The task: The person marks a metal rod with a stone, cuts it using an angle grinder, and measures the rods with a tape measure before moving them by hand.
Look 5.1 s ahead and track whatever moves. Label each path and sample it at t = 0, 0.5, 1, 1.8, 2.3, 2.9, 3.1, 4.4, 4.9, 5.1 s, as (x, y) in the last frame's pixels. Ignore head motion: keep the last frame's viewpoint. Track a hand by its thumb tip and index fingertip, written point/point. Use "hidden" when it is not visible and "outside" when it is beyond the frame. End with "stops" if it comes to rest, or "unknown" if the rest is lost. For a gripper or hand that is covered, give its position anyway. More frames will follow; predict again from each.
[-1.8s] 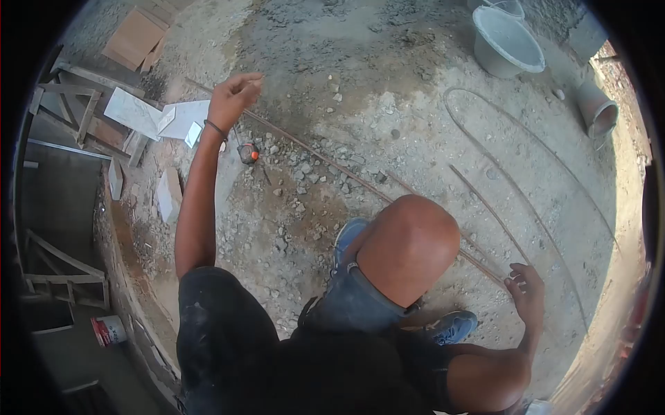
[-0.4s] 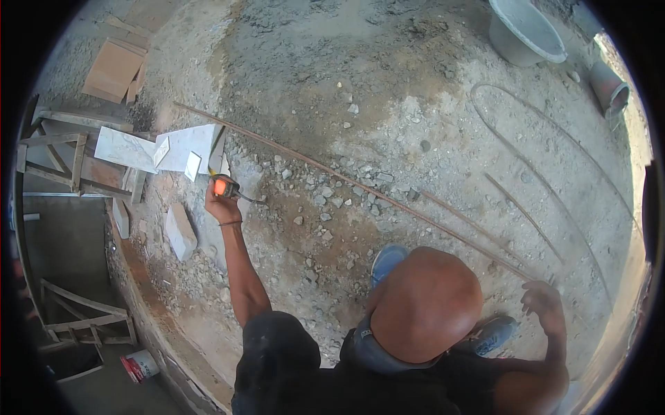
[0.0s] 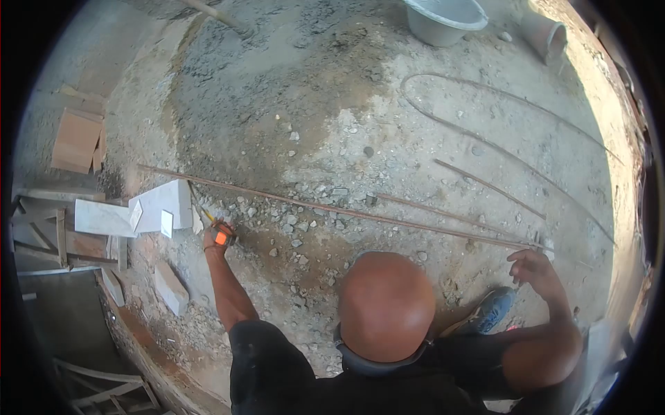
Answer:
orange and black tape measure: (223, 237) (228, 216) (192, 248) (368, 109) (606, 230) (559, 258) (543, 266) (546, 308) (547, 298) (541, 286)
left hand: (214, 218)/(222, 217) (356, 242)/(341, 240) (180, 239)/(174, 241) (198, 61)/(203, 49) (620, 214)/(616, 210) (566, 247)/(563, 249) (554, 230)/(553, 226) (535, 243)/(533, 244) (526, 271)/(522, 274) (508, 249)/(504, 252)
right hand: (514, 270)/(511, 261) (515, 282)/(509, 271) (516, 286)/(511, 275) (501, 297)/(487, 260) unknown

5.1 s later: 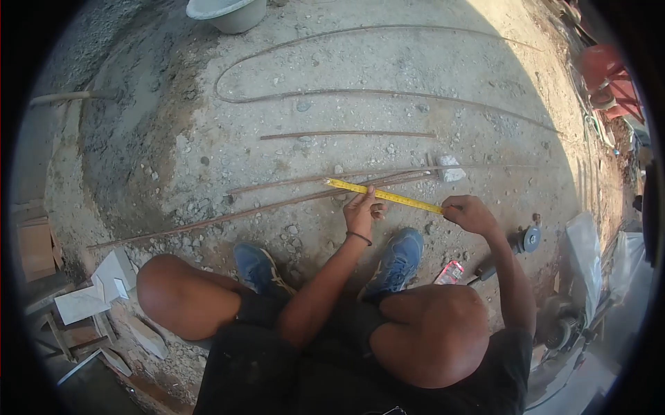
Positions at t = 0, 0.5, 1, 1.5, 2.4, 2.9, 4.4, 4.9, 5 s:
orange and black tape measure: (453, 212) (321, 181) (334, 179) (486, 167) (531, 162) (506, 153) (500, 146) stops
thin rusty metal rod: (369, 173) (369, 173) (369, 173) (369, 173) (369, 173) (369, 173) (440, 148) stops
left hand: (372, 189)/(376, 193) (249, 183)/(259, 187) (247, 181)/(257, 187) (278, 171)/(265, 180) (350, 164)/(338, 165) (308, 173)/(300, 177) (428, 155)/(423, 157) stops
right hand: (445, 212)/(444, 210) (336, 172)/(336, 173) (338, 177)/(338, 175) (470, 174)/(473, 168) (495, 169)/(492, 161) (475, 158)/(474, 155) stops

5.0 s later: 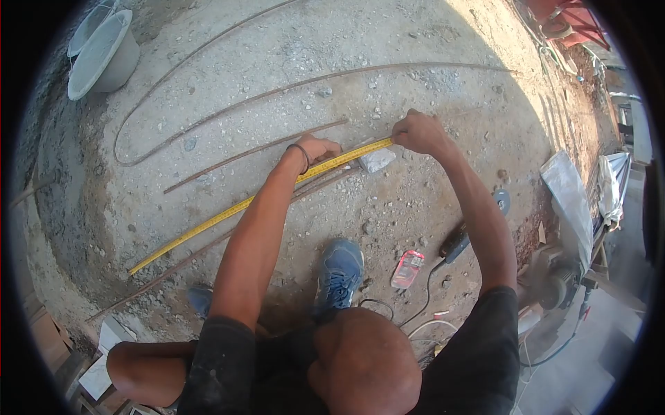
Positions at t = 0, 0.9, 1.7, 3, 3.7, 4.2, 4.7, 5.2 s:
orange and black tape measure: (401, 137) (392, 201) (413, 225) stops
thin rusty metal rod: (317, 163) (314, 167) (331, 170) (323, 172) (325, 164) (321, 170) (326, 177) (327, 181)
corded angle grinder: (463, 232) (463, 232) (463, 232) (463, 232) (463, 232) (463, 232) (463, 232) (478, 224)
small marking stone: hidden hidden (430, 198) (358, 157) (386, 185) (425, 221) hidden hidden
left hand: (339, 151)/(336, 154) (339, 150)/(334, 157) (354, 156)/(349, 165) (352, 150)/(349, 159) (355, 144)/(353, 152) (337, 161)/(339, 159) (340, 175)/(341, 171) (337, 181)/(336, 168)
right hand: (398, 138)/(397, 134) (389, 202)/(393, 201) (422, 195)/(423, 189) (362, 161)/(362, 156) (382, 185)/(386, 180) (425, 226)/(428, 222) (364, 241)/(366, 231) (461, 230)/(473, 233)

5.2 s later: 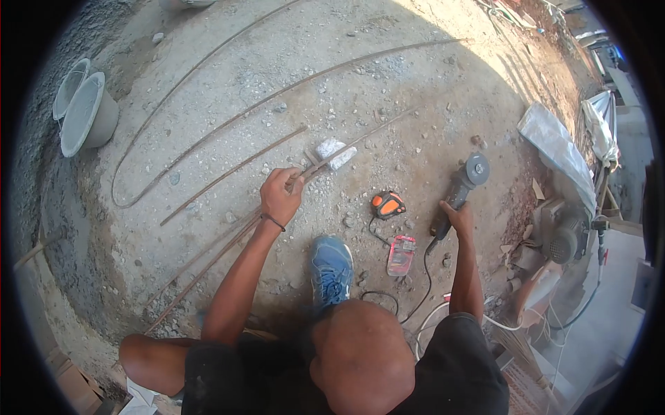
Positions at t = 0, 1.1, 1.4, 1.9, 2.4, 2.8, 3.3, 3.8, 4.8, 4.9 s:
thin rusty metal rod: (291, 183) (284, 192) (284, 192) (284, 192) (284, 192) (273, 201) stops
corded angle grinder: (459, 193) (418, 176) (419, 172) (414, 183) (410, 178) (375, 179) (357, 187) (352, 185) stops
left hand: (301, 180)/(296, 170) (389, 251)/(394, 230) (387, 231)/(385, 213) (383, 243)/(378, 202) (383, 261)/(372, 206) (266, 207)/(262, 203) (261, 207)/(265, 203) stops
right hand: (444, 203)/(458, 205) (407, 169)/(405, 167) (409, 161)/(407, 162) (400, 184)/(400, 184) (395, 192)/(400, 186) (375, 208)/(385, 183) (362, 212)/(373, 188) (358, 212)/(369, 186) stops

